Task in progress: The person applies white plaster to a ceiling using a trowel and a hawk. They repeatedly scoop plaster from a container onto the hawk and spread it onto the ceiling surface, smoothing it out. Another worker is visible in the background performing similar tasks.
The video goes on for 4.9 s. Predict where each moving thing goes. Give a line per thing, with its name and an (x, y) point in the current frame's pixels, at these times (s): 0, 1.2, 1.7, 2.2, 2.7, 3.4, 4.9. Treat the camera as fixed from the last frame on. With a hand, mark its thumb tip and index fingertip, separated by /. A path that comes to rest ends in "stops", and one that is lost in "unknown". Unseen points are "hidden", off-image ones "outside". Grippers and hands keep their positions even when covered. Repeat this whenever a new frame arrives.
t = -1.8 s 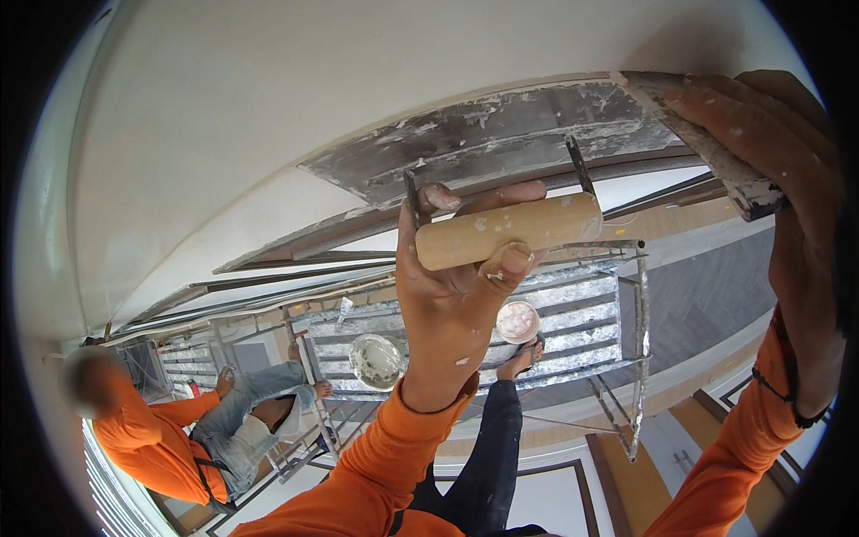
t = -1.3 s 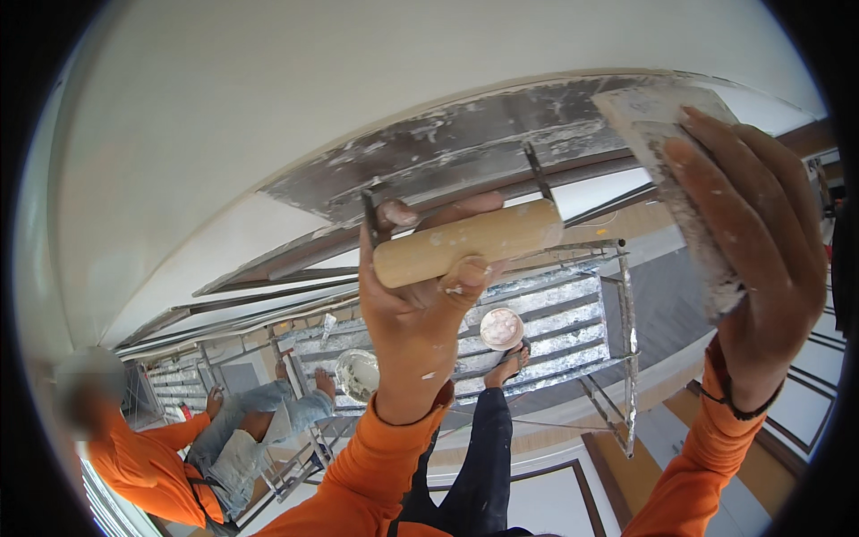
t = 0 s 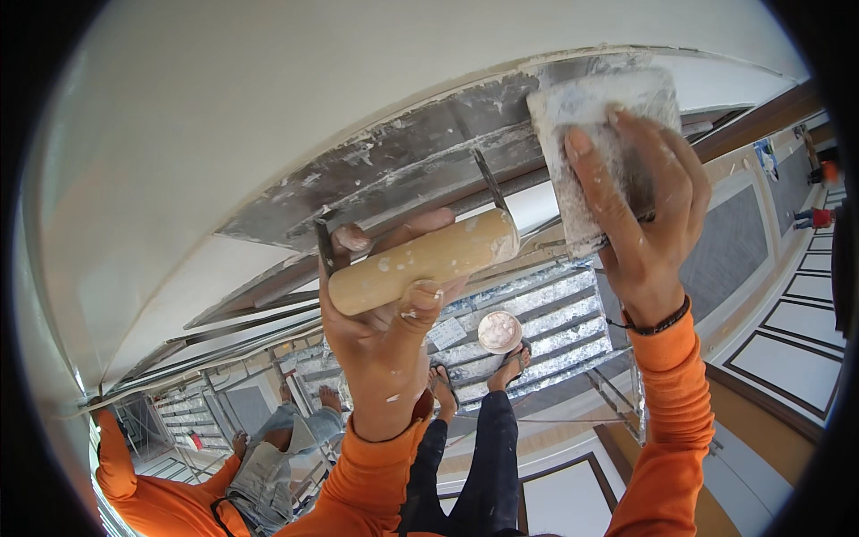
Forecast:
steel trowel with wooden handle: (400, 188) (435, 162) (339, 96) hidden hidden hidden hidden
flat rectangular plaster scraper: (608, 157) (610, 326) (532, 358) (500, 333) (489, 335) stops
left hand: (432, 292)/(368, 230) (403, 278)/(361, 226) (298, 309)/(298, 231) (303, 265)/(282, 199) (305, 251)/(300, 192) (371, 248)/(334, 182) (370, 262)/(356, 189)
right hand: (590, 190)/(580, 141) (623, 338)/(610, 311) (533, 371)/(535, 360) (498, 341)/(500, 330) (485, 345)/(485, 330) (493, 342)/(488, 336) (487, 343)/(484, 341)

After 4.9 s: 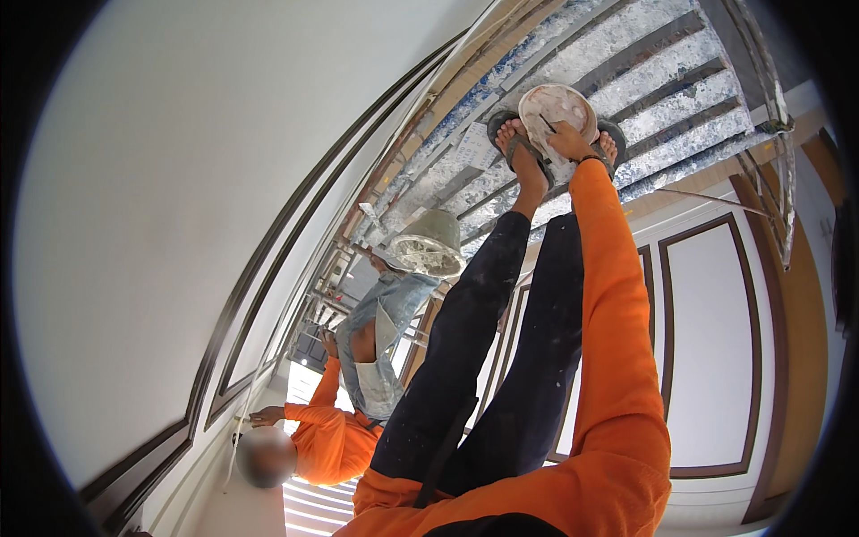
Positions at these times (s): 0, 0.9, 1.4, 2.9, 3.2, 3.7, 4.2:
flat rectangular plaster scraper: (549, 125) (581, 149) (644, 339) hidden hidden hidden hidden
right hand: (550, 137)/(546, 130) (617, 160)/(614, 127) (638, 447)/(765, 281) unknown

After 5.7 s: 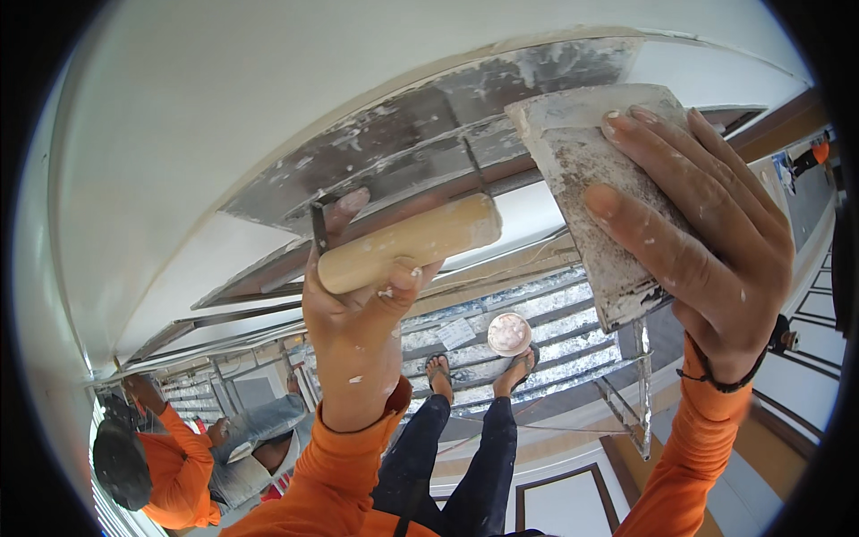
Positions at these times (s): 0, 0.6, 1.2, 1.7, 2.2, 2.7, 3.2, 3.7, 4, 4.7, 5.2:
steel trowel with wooden handle: (416, 168) (408, 170) (409, 163) (406, 164) (406, 160) (392, 169) (391, 171) (396, 170) (415, 164) (426, 166) (424, 166)
flat rectangular plaster scraper: (615, 195) (547, 136) (582, 189) (569, 146) (589, 146) (531, 165) (516, 159) (516, 160) (597, 198) (620, 138) (609, 146)
left hand: (406, 268)/(388, 210) (419, 267)/(377, 201) (411, 267)/(392, 206) (418, 270)/(362, 202) (413, 263)/(363, 200) (419, 271)/(363, 202) (423, 272)/(367, 202) (416, 275)/(368, 205) (423, 269)/(369, 206) (411, 279)/(383, 208) (420, 276)/(380, 209)
right hand: (637, 236)/(588, 196) (543, 174)/(502, 143) (588, 240)/(549, 198) (615, 186)/(542, 138) (643, 188)/(571, 130) (564, 216)/(503, 161) (544, 203)/(477, 150) (548, 192)/(469, 133) (615, 246)/(566, 196) (630, 169)/(586, 116) (650, 174)/(589, 128)

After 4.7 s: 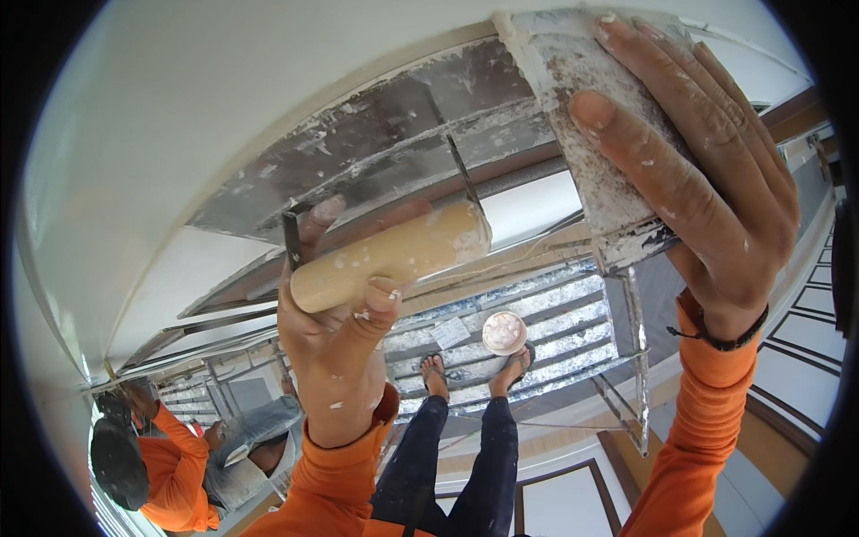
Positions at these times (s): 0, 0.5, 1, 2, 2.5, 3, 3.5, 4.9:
steel trowel with wooden handle: (400, 168) (397, 167) (399, 158) (390, 168) (392, 167) (382, 171) (350, 179) (383, 171)
flat rectangular plaster scraper: (617, 132) (606, 140) (631, 178) (622, 138) (635, 137) (599, 173) (477, 176) (565, 171)
left hand: (383, 295)/(357, 215) (393, 291)/(354, 215) (378, 292)/(351, 214) (381, 289)/(338, 207) (386, 285)/(335, 206) (395, 284)/(352, 212) (403, 289)/(334, 208) (410, 288)/(342, 209)
right hand: (628, 167)/(578, 107) (652, 173)/(582, 120) (645, 226)/(611, 172) (687, 211)/(638, 132) (701, 241)/(652, 169) (650, 213)/(585, 153) (528, 219)/(434, 153) (622, 190)/(543, 149)

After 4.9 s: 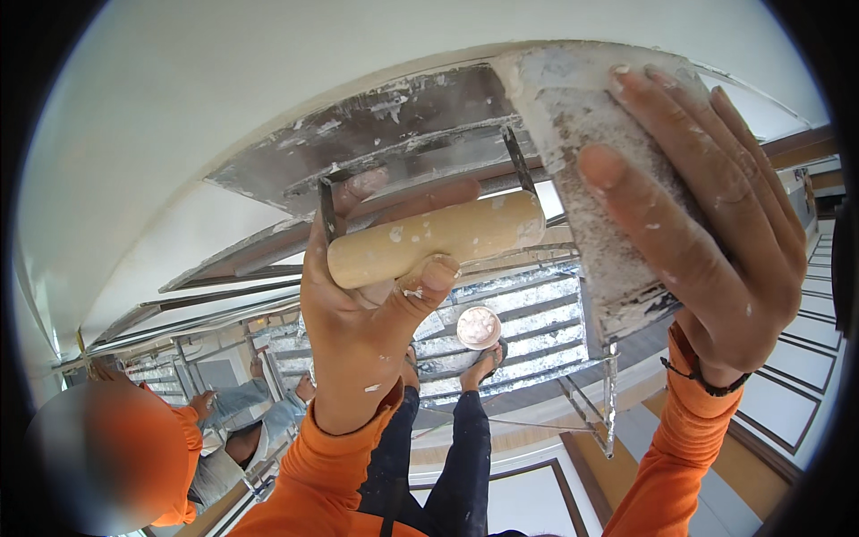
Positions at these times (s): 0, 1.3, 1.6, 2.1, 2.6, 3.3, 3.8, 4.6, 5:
steel trowel with wooden handle: (429, 150) (436, 148) (427, 150) (446, 144) (474, 127) (481, 119) (467, 141) (457, 357) (498, 366)
flat rectangular plaster scraper: (615, 179) (657, 184) (638, 159) (652, 203) (658, 290) (608, 349) (611, 344) (637, 295) (630, 329)
left hand: (450, 271)/(374, 185) (438, 266)/(360, 187) (432, 268)/(358, 188) (439, 275)/(380, 180) (410, 270)/(366, 198) (329, 193)/(382, 287) (330, 208)/(382, 267) (451, 348)/(446, 355) (421, 309)/(456, 331)
right hand: (654, 202)/(605, 157) (661, 228)/(644, 160) (649, 195)/(623, 127) (665, 248)/(659, 179) (653, 311)/(660, 296) (610, 362)/(610, 356) (614, 358)/(614, 352) (649, 312)/(657, 285) (634, 346)/(653, 328)

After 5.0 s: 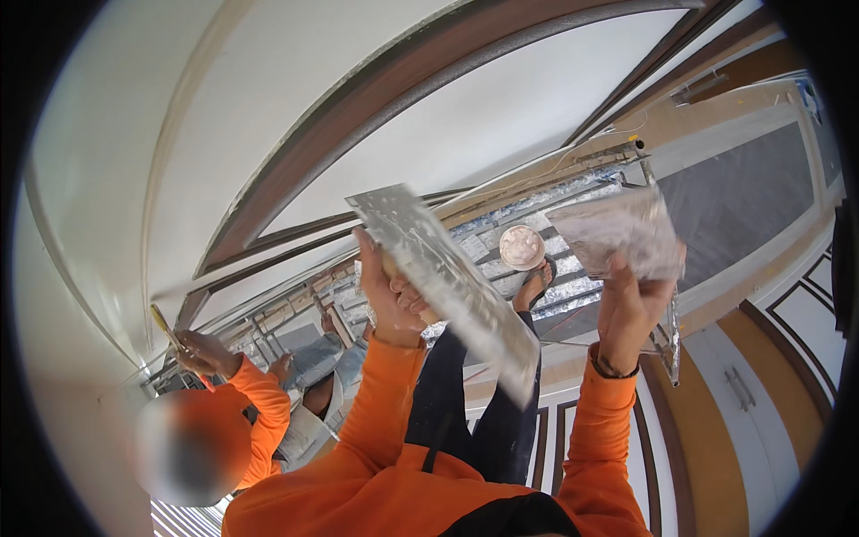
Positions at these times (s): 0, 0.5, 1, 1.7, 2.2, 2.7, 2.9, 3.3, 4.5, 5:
steel trowel with wooden handle: (450, 285) (466, 254) (453, 246) (423, 285) (448, 323) (440, 319) (438, 316) (436, 316) (426, 313) (421, 312)
flat rectangular plaster scraper: (617, 235) (587, 272) (539, 304) (657, 157) outside outside outside outside outside outside
left hand: (361, 239)/(394, 254) (398, 206)/(435, 206) (456, 261)/(472, 277) (397, 303)/(410, 292) (404, 324)/(429, 325) (418, 319)/(424, 329) (418, 320)/(422, 331) (420, 317)/(424, 329) (415, 319)/(419, 329) (415, 320)/(416, 329)
right hand: (624, 256)/(650, 234) (586, 305)/(615, 268) (532, 352)/(538, 292) (679, 172)/(704, 150) outside outside outside outside outside outside

